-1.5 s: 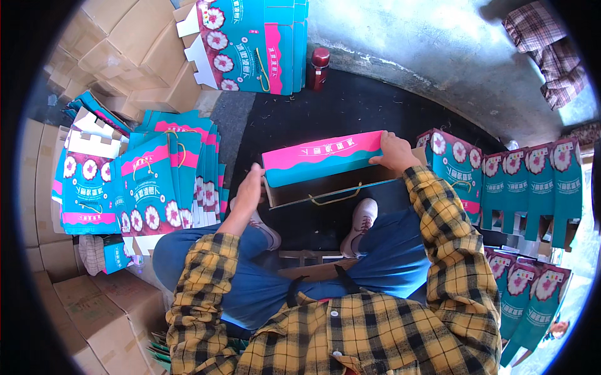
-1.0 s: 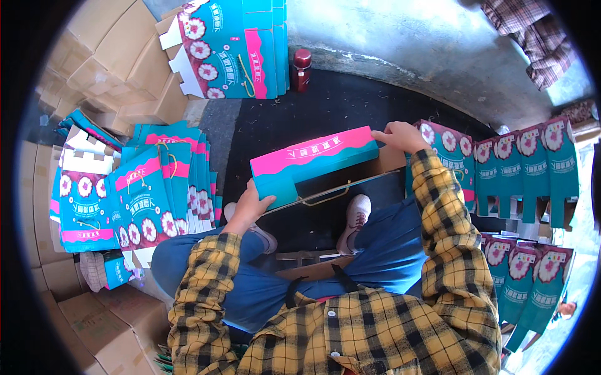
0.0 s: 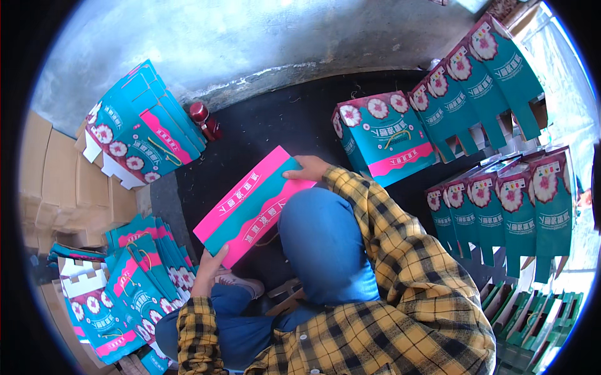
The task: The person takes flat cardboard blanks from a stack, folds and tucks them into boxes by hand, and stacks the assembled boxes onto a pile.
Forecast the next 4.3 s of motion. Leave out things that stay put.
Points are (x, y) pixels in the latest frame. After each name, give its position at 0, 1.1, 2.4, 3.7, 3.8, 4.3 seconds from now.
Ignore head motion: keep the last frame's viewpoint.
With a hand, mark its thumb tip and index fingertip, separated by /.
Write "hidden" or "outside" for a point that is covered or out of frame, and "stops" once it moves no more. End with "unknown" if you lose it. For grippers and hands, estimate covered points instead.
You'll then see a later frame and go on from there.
teal and pink cardboard gift box: (255, 208) (385, 127) (396, 122) stops
teal and pink cardboard gift box: (141, 298) (141, 298) (141, 298) (140, 323) (136, 329) (82, 308)
left hand: (227, 243)/(218, 239) (341, 179)/(344, 159) (162, 326)/(150, 310) (150, 325)/(151, 317) (149, 329)/(153, 323) (118, 334)/(118, 327)
right hand: (284, 176)/(292, 164) (358, 154)/(371, 129) (501, 130)/(471, 134) (273, 214)/(272, 202) (276, 210)/(277, 198) (286, 207)/(289, 195)

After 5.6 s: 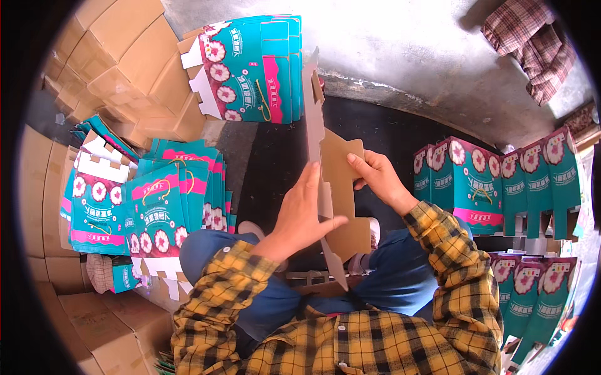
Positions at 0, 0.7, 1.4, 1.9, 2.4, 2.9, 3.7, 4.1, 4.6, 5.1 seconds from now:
teal and pink cardboard gift box: (333, 178) (350, 173) (354, 177) (354, 169) (351, 171) (346, 162) (347, 152) (349, 155) (338, 160) (344, 198)
left hand: (339, 216)/(315, 161) (312, 229)/(324, 194) (326, 243)/(335, 201) (331, 258)/(334, 222) (356, 242)/(360, 215) (326, 213)/(333, 195) (317, 195)/(314, 168) (321, 197)/(319, 174) (273, 161)/(266, 154) (275, 180)/(286, 188)
right hand: (350, 152)/(343, 161) (388, 119)/(388, 130) (376, 124)/(373, 106) (380, 114)/(378, 103) (372, 120)/(367, 116) (405, 134)/(406, 133) (367, 169)/(361, 142) (370, 176)/(364, 155) (397, 124)/(396, 123) (398, 141)/(386, 153)

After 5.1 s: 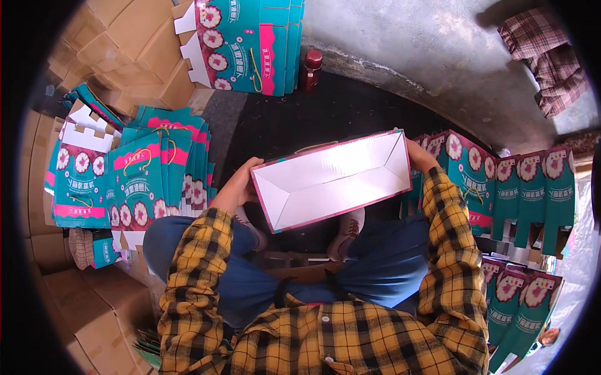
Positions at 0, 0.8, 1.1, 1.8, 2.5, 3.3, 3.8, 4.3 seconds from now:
teal and pink cardboard gift box: (331, 180) (315, 146) (314, 164) (326, 169) (322, 178) (319, 178) (316, 175) (318, 170)
left hand: (258, 155)/(269, 165) (234, 166)/(244, 164) (242, 170)/(245, 164) (269, 178)/(261, 172) (250, 183)/(249, 176) (270, 191)/(258, 174) (268, 191)/(257, 176) (248, 168)/(256, 179)
right hand: (393, 126)/(379, 137) (393, 130)/(381, 129) (380, 137)/(373, 145) (372, 119)/(366, 137) (362, 161)/(368, 137) (358, 164)/(359, 135) (381, 178)/(371, 168) (360, 164)/(376, 148)

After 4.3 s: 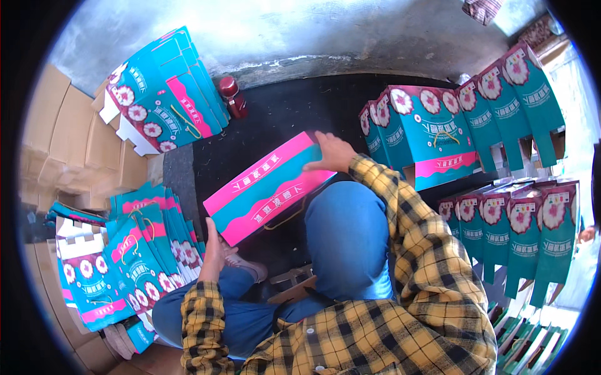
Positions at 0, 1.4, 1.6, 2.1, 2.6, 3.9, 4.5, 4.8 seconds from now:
teal and pink cardboard gift box: (270, 189) (452, 125) (448, 125) stops
teal and pink cardboard gift box: (139, 272) (139, 272) (139, 272) (139, 272) (139, 272) (137, 277) (103, 290) (87, 233)
left hand: (208, 216)/(225, 219) (438, 183)/(428, 143) (433, 180)/(425, 142) (373, 235)/(379, 196) (281, 309)/(272, 281) (158, 291)/(163, 278) (125, 317)/(125, 312) (86, 297)/(83, 290)
right hand: (307, 166)/(319, 142) (487, 168)/(492, 167) (469, 174)/(472, 170) (411, 214)/(413, 203) (367, 213)/(359, 195) (268, 235)/(258, 225) (268, 237)/(258, 226) (251, 230)/(229, 216)

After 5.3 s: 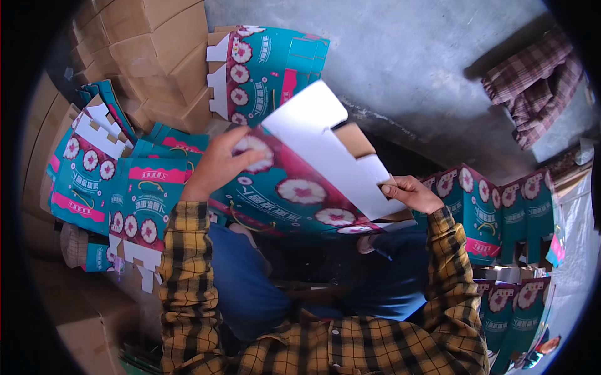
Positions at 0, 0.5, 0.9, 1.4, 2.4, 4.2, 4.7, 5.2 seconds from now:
teal and pink cardboard gift box: (305, 173) (357, 198) (361, 181) (361, 178) (352, 181) (334, 176) stops
left hand: (262, 151)/(262, 134) (356, 229)/(337, 169) (333, 199)/(334, 164) (320, 220)/(331, 186) (327, 229)/(336, 200) (305, 201)/(295, 189) (312, 214)/(312, 187) (314, 216)/(314, 194)
right hand: (379, 185)/(373, 186) (366, 170)/(359, 180) (386, 150)/(385, 160) (388, 144)/(398, 133) (366, 133)/(370, 130) (380, 159)/(388, 166) (360, 189)/(354, 166) (362, 195)/(357, 178)

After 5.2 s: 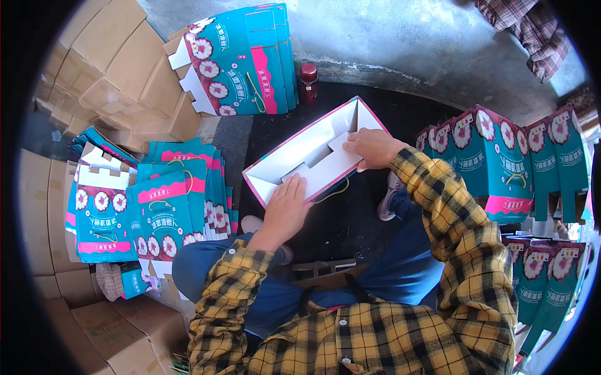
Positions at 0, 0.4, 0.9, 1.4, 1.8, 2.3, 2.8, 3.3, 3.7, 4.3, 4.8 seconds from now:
teal and pink cardboard gift box: (316, 157) (316, 155) (322, 158) (330, 190) (307, 126) (316, 155) (325, 170) (325, 169) (328, 174) (329, 176) (320, 175)
left hand: (309, 202)/(303, 177) (309, 201)/(303, 176) (239, 163)/(244, 160) (254, 186)/(271, 191) (240, 183)/(253, 172) (250, 195)/(257, 190) (281, 189)/(271, 185) (280, 191)/(272, 188) (264, 186)/(262, 184) (284, 204)/(269, 188) (281, 203)/(270, 191)
right hand: (363, 165)/(352, 146) (361, 165)/(353, 147) (374, 109)/(375, 112) (382, 119)/(381, 142) (402, 99)/(386, 104) (387, 135)/(380, 125) (362, 146)/(369, 147) (362, 112)/(367, 129) (365, 156)/(376, 131) (370, 144)/(382, 130) (376, 186)/(373, 163)

